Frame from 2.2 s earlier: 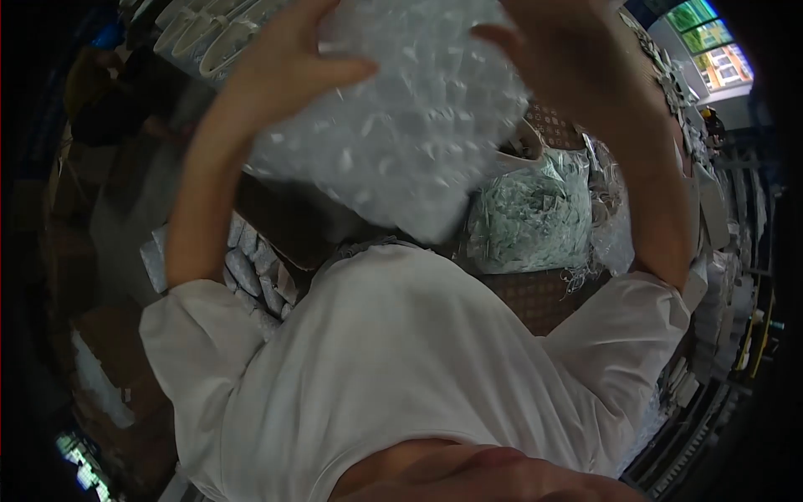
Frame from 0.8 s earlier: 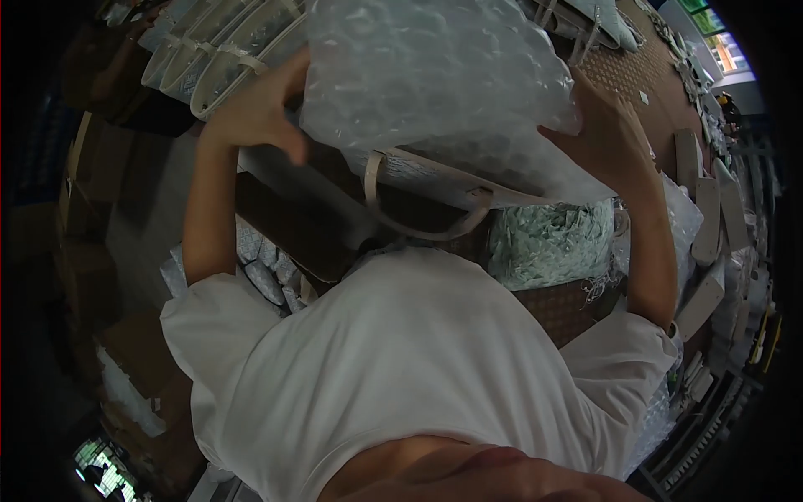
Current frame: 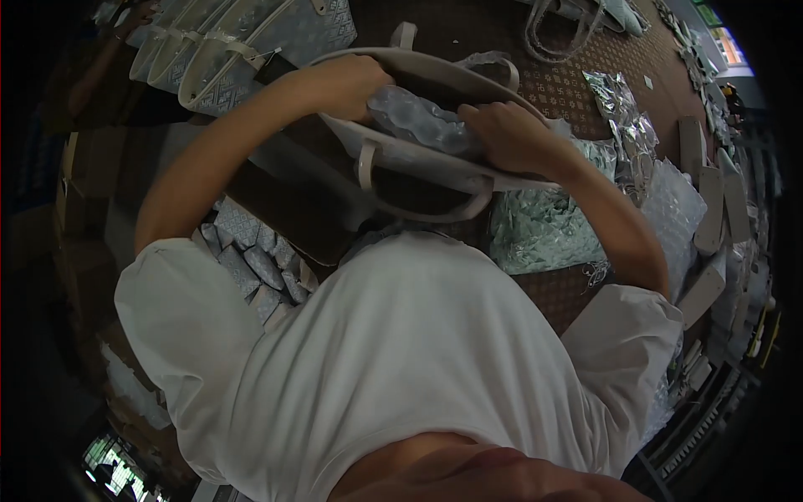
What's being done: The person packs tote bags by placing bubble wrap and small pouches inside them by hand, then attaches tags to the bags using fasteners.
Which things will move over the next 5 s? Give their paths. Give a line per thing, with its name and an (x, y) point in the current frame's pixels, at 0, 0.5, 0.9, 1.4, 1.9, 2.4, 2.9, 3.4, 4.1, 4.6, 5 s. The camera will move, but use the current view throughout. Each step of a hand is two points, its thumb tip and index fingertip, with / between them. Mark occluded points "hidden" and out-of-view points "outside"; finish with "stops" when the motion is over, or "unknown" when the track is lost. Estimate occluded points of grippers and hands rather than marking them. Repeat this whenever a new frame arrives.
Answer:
folded bubble wrap sheet: (420, 122) (421, 122) (372, 98) hidden hidden hidden (244, 153) (308, 138) (372, 130) (386, 131) (380, 157)
pale patterned tote bag: (427, 144) (424, 149) (410, 140) (390, 119) (370, 110) (301, 140) (256, 190) (345, 154) (359, 137) (346, 141) (362, 139)
small patterned pouch: hidden hidden hidden (259, 288) (303, 270) (238, 278) (251, 139) (301, 108) hidden hidden hidden
left hand: (359, 119)/(380, 101) (375, 133)/(381, 107) (376, 165)/(372, 158) (262, 245)/(256, 241) (296, 269)/(292, 269) (219, 304)/(212, 296) (175, 157)/(203, 121) (278, 141)/(282, 119) (283, 163)/(287, 146) (284, 161)/(291, 150) (283, 176)/(288, 174)
right hand: (488, 145)/(472, 125) (475, 131)/(474, 124) (440, 105)/(440, 86) (407, 82)/(412, 74) (338, 85)/(351, 72) (276, 110)/(283, 72) (415, 71)/outside (388, 97)/(359, 36) (353, 237)/(348, 231) (381, 79)/(383, 63) (359, 144)/(366, 127)

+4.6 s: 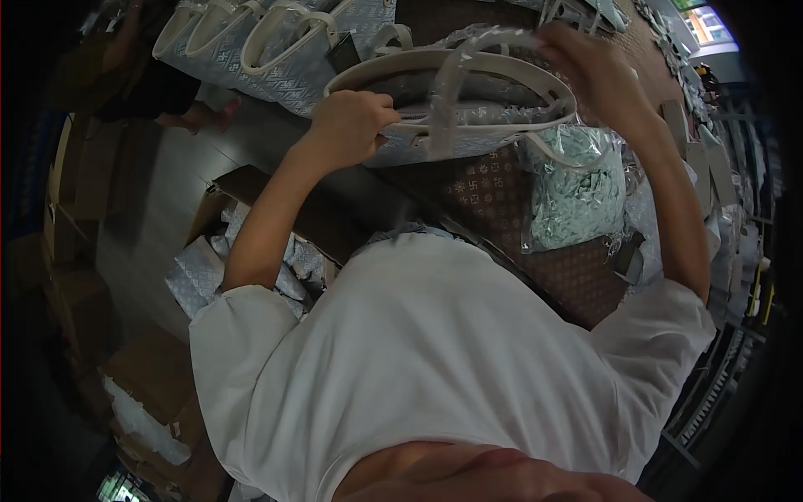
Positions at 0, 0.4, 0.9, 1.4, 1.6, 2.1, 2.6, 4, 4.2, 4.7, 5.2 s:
folded bubble wrap sheet: (483, 114) (480, 136) (476, 165) (473, 138) (470, 126) hidden hidden hidden hidden hidden hidden
pale patterned tote bag: (452, 119) (439, 125) (458, 146) (451, 121) (452, 113) (438, 118) (442, 120) (379, 70) stops
dark green hang tag: hidden hidden hidden hidden hidden hidden hidden (511, 104) (491, 108) (524, 132) (529, 146)
thin white tag fastener: hidden hidden hidden hidden hidden hidden hidden (608, 245) (597, 249) (602, 242) (569, 147)
left hand: (381, 137)/(391, 126) (382, 151)/(387, 150) (395, 183)/(399, 181) (405, 166)/(400, 163) (411, 158)/(400, 151) (414, 157)/(409, 149) (408, 151)/(397, 147) (509, 116)/(505, 99) (494, 115)/(486, 105) (525, 135)/(523, 127) (528, 146)/(527, 134)
right hand: (541, 70)/(534, 58) (442, 128)/(441, 114) (446, 70)/(459, 71) (520, 23)/(520, 21) (521, 59)/(521, 57) (454, 135)/(464, 137) (457, 104)/(452, 107) (599, 242)/(600, 246) (583, 257)/(584, 261) (600, 240)/(599, 244) (576, 153)/(578, 153)

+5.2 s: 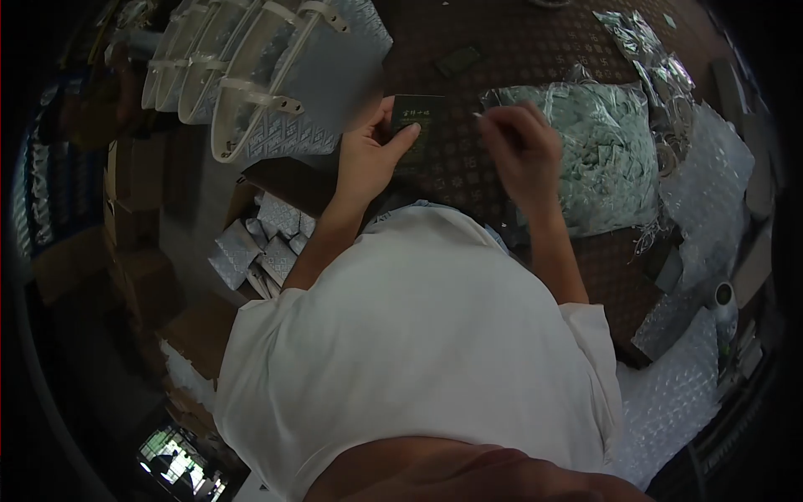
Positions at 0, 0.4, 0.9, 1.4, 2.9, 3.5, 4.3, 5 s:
pale patterned tote bag: (301, 88) (301, 88) (301, 88) (301, 88) (301, 88) (301, 88) (301, 88) (300, 69)
dark green hang tag: (419, 125) (283, 149) (275, 165) hidden (265, 88) (259, 115) (278, 78) (293, 124)
thin white tag fastener: (479, 115) (334, 119) (330, 135) (328, 120) (295, 97) (279, 115) (290, 115) hidden
left hand: (415, 126)/(416, 110) (338, 146)/(335, 123) (321, 140)/(329, 139) (313, 123)/(305, 124) (288, 141)/(285, 137) (280, 131)/(285, 126) (300, 129)/(303, 125) (344, 107)/(351, 88)
right hand: (494, 122)/(498, 122) (344, 118)/(342, 118) (335, 139)/(336, 129) (346, 121)/(343, 103) (328, 99)/(332, 100) (299, 126)/(301, 127) (307, 127)/(308, 126) outside

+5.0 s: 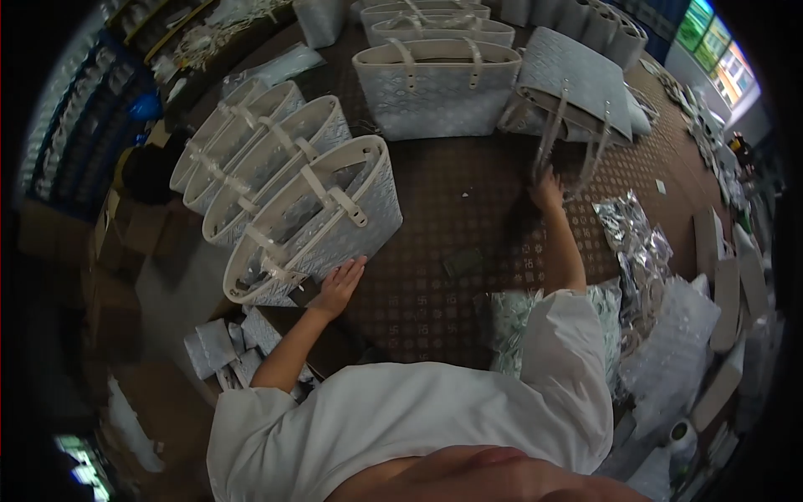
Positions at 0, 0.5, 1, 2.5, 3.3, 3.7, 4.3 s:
pale patterned tote bag: (320, 228) (310, 208) (305, 220) stops
dark green hang tag: (304, 292) (307, 276) (316, 261) stops
pale patterned tote bag: (573, 85) (603, 123) (547, 308) (511, 351) (443, 355) (433, 365) (458, 346)
left hand: (350, 280)/(360, 264) (341, 262)/(352, 245) (472, 398)/(466, 350) (413, 347)/(438, 319) (422, 373)/(432, 316) (414, 414)/(422, 380) (423, 348)/(423, 310)
right hand: (531, 184)/(547, 168) (664, 152)/(661, 151) (635, 235)/(633, 220) (612, 241)/(616, 238) (459, 329)/(457, 323) (444, 365)/(447, 362) (571, 363)/(574, 358)

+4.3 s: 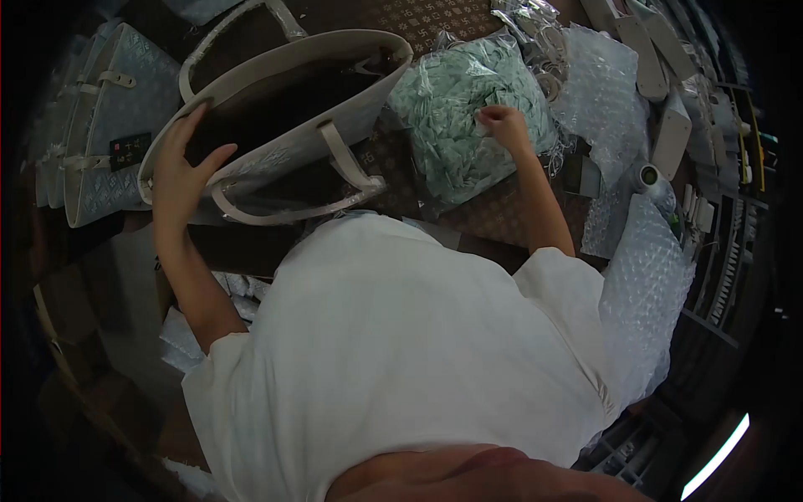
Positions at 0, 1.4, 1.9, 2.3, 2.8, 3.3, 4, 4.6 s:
pale patterned tote bag: (282, 125) (292, 148) (259, 81) stops
folded bubble wrap sheet: hidden (597, 361) (556, 345) (523, 355) (560, 367) (604, 493) (628, 461) (621, 432)
long bubble wrap length: (642, 307) (642, 307) (595, 382) (615, 397) (644, 407) (643, 435) (634, 431) (644, 392)
left hand: (229, 145)/(207, 102) (231, 201)/(230, 186) (488, 342)/(518, 312) (341, 308)/(343, 285) (232, 317)/(220, 297) (665, 443)/(686, 441) (696, 381)/(685, 366) (688, 381)/(676, 356)
right hand: (478, 120)/(480, 116) (569, 271)/(602, 273) (541, 321)/(541, 315) (583, 350)/(608, 358) (662, 375)/(676, 376) (674, 421)/(681, 409) (695, 417)/(696, 404) (726, 380)/(727, 375)

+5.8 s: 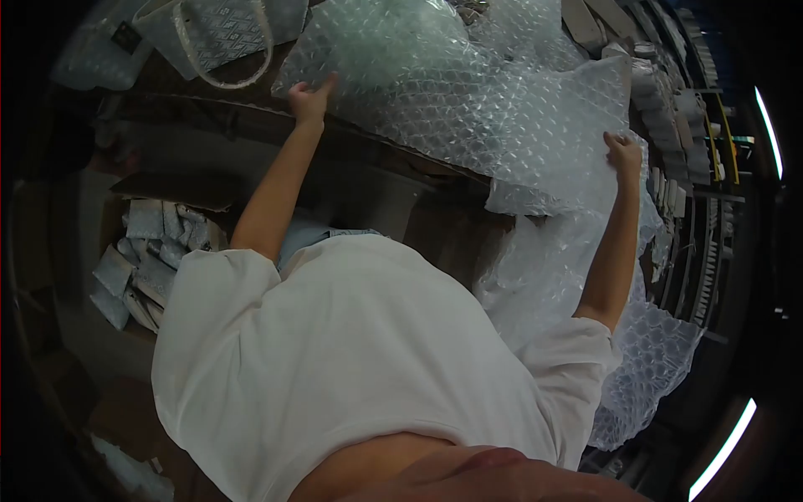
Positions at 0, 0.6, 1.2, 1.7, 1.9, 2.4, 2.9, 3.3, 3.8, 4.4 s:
pale patterned tote bag: (223, 28) (223, 28) (223, 28) (223, 28) outside outside outside (217, 5) (226, 17) (194, 11)
folded bubble wrap sheet: (464, 107) (504, 107) (440, 75) outside hidden outside outside outside outside (152, 1)
left hand: (330, 75)/(308, 82) (448, 132)/(463, 121) (431, 61)/(415, 55) unknown
right hand: (605, 132)/(609, 138) (557, 116)/(566, 110) (432, 54)/(436, 62) unknown

